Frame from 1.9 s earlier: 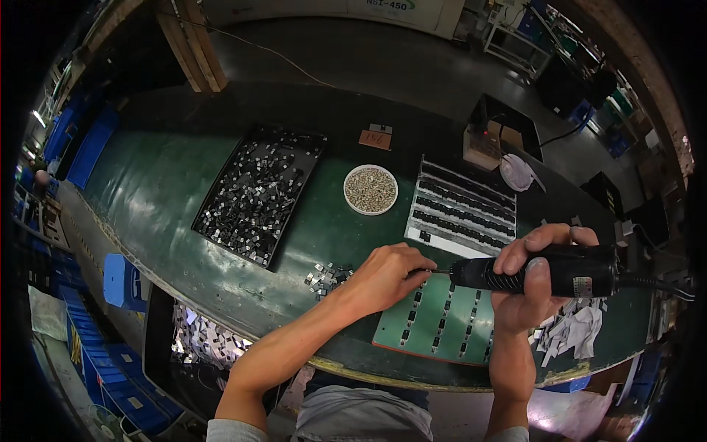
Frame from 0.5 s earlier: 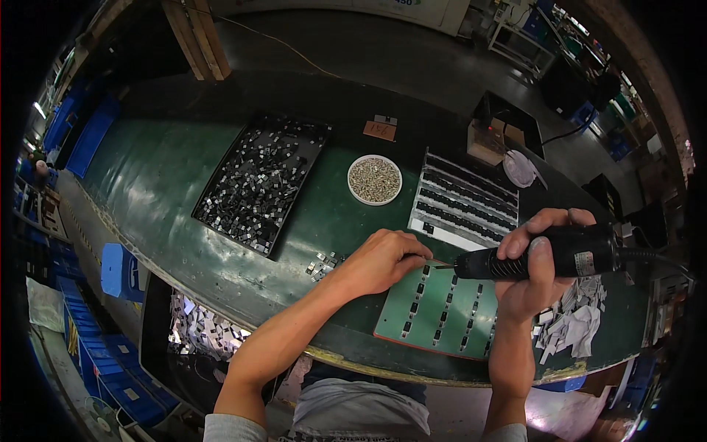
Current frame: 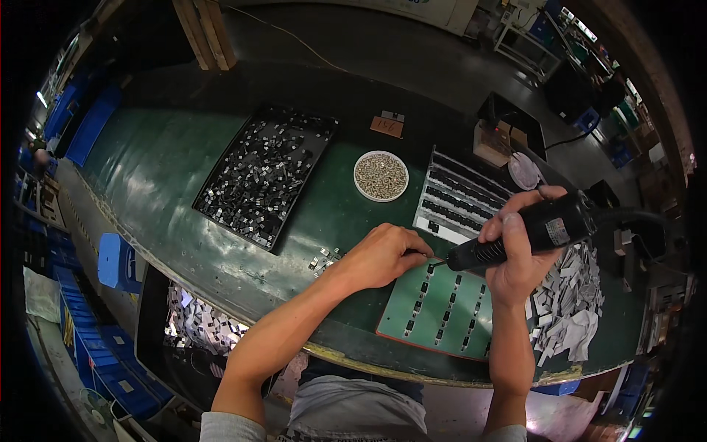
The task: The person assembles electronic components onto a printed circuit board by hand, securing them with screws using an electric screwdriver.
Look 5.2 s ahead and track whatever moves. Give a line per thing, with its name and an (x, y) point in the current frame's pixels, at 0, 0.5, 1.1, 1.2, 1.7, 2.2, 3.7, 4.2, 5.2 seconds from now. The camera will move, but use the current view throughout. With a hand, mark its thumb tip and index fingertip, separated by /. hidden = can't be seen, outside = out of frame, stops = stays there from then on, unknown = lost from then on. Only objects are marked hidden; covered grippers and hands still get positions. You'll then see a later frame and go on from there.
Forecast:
black electric screwdriver: (527, 234) (519, 233) (541, 256) (540, 256) (544, 252) (524, 250) (547, 268) (549, 270) (516, 272)
right hand: (508, 217)/(539, 182) (492, 216)/(530, 179) (554, 243)/(583, 197) (554, 246)/(584, 199) (545, 237)/(581, 194) (503, 236)/(541, 190) (558, 257)/(591, 213) (563, 262)/(596, 214) (489, 268)/(533, 212)

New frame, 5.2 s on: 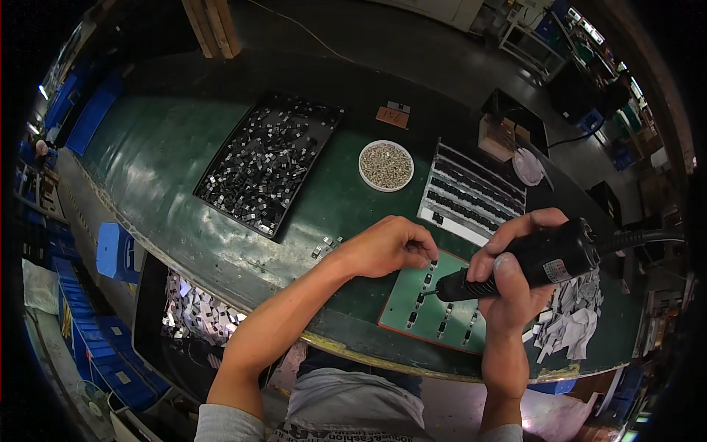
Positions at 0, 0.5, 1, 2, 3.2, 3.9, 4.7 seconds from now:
black electric screwdriver: (524, 264) (518, 287) (552, 279) (516, 307) (560, 281) (556, 284) (553, 283)
left hand: (426, 265)/(432, 256) (427, 275)/(440, 265) (426, 278)/(441, 265) (427, 272)/(439, 261) (433, 277)/(456, 257) stops
right hand: (497, 259)/(540, 205) (462, 282)/(515, 244) (566, 271)/(601, 222) (463, 314)/(525, 261) (573, 276)/(608, 230) (565, 282)/(605, 232) (558, 280)/(600, 229)

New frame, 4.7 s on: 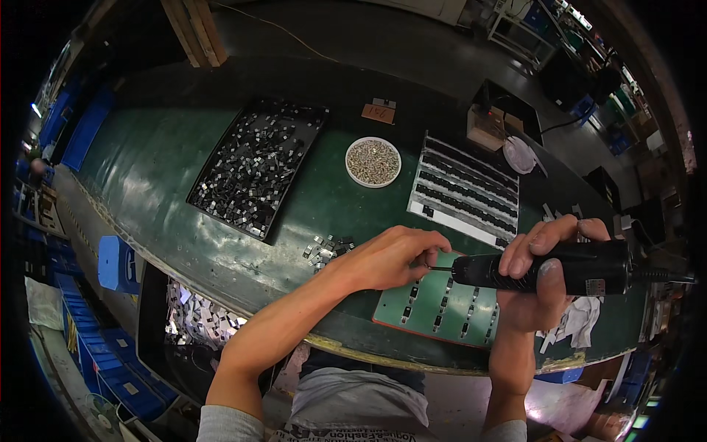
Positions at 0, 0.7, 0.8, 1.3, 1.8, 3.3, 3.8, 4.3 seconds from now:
black electric screwdriver: (546, 270) (547, 235) (545, 234) (542, 235) (556, 264) (561, 257) (573, 255) (578, 264)
left hand: (423, 272)/(445, 250) (427, 260)/(445, 238) (430, 263)/(448, 239) (436, 275)/(454, 250) (439, 277)/(460, 245) (374, 170)/(382, 156) (376, 158)/(378, 153) (432, 225)/(433, 215)
right hand: (550, 267)/(593, 211) (546, 214)/(572, 183) (541, 213)/(567, 183) (524, 219)/(554, 189) (565, 253)/(596, 206) (544, 247)/(582, 202) (555, 241)/(592, 202) (580, 251)/(616, 215)

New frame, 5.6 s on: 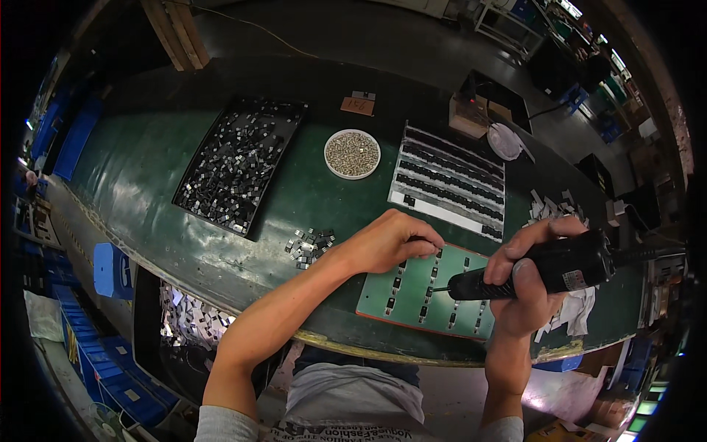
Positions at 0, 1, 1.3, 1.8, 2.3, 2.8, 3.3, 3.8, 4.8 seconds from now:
black electric screwdriver: (536, 272) (523, 281) (557, 289) (544, 283) (543, 282) (519, 303) (515, 316) (560, 276) (555, 237)
left hand: (432, 250)/(439, 243) (433, 258)/(434, 253) (432, 267)/(435, 257) (425, 267)/(427, 259) (436, 267)/(436, 257) (436, 270)/(435, 259) (437, 272)/(440, 262) (436, 275)/(457, 255) (439, 267)/(461, 243)
right hand: (516, 262)/(560, 215) (471, 279)/(524, 241) (576, 293)/(615, 240) (555, 285)/(602, 236) (543, 277)/(581, 225) (486, 304)/(543, 253) (459, 327)/(519, 286) (585, 267)/(613, 227) (552, 216)/(577, 189)

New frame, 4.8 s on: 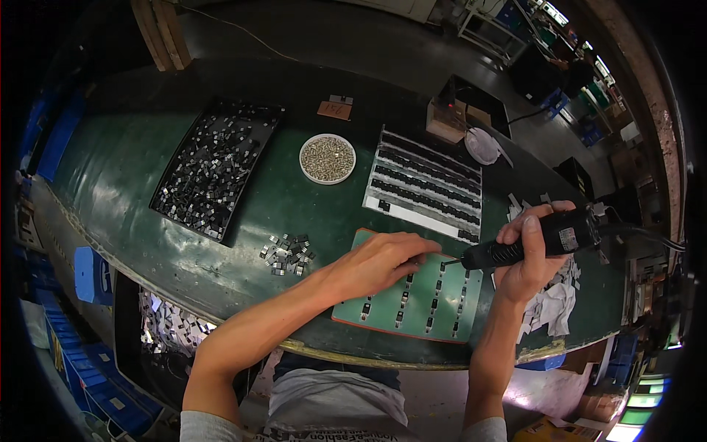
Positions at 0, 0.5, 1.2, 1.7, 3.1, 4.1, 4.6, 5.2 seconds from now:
black electric screwdriver: (532, 241) (537, 259) (531, 284) (535, 266) (537, 282) (558, 299) (555, 303) (551, 301)
left hand: (414, 272)/(436, 247) (418, 277)/(441, 253) (416, 284)/(443, 253) (414, 279)/(435, 253) (330, 155)/(335, 151) (426, 275)/(432, 268) (423, 279)/(430, 270) (423, 281)/(434, 270)
right hand: (529, 220)/(555, 194) (536, 240)/(571, 210) (545, 280)/(580, 235) (537, 249)/(566, 218) (533, 272)/(567, 240) (576, 299)/(608, 265) (575, 306)/(606, 270) (568, 304)/(600, 267)

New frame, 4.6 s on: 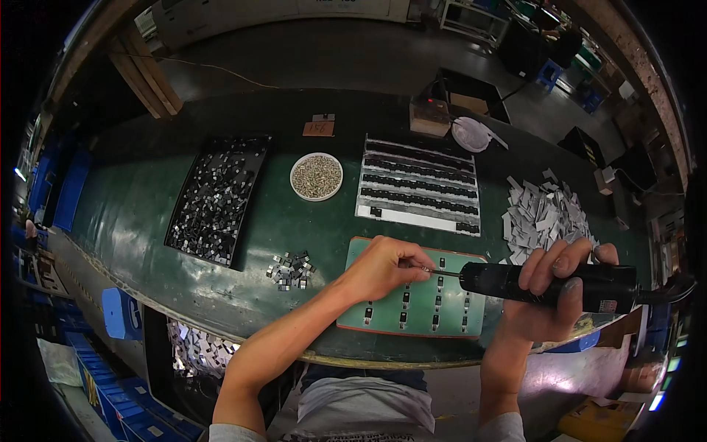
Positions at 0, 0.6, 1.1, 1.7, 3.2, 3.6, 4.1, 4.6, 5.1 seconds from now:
black electric screwdriver: (552, 284) (547, 283) (547, 285) (532, 285) (539, 299) (557, 289) (557, 250) stops
left hand: (424, 277)/(431, 267) (425, 279)/(434, 267) (425, 276)/(434, 265) (426, 278)/(432, 266) (429, 291)/(431, 281) (430, 288)/(432, 277) stops
right hand: (575, 285)/(607, 239) (565, 284)/(599, 237) (565, 286)/(599, 237) (524, 278)/(562, 234) (557, 306)/(598, 248) (576, 285)/(613, 235) (561, 231)/(586, 204) unknown

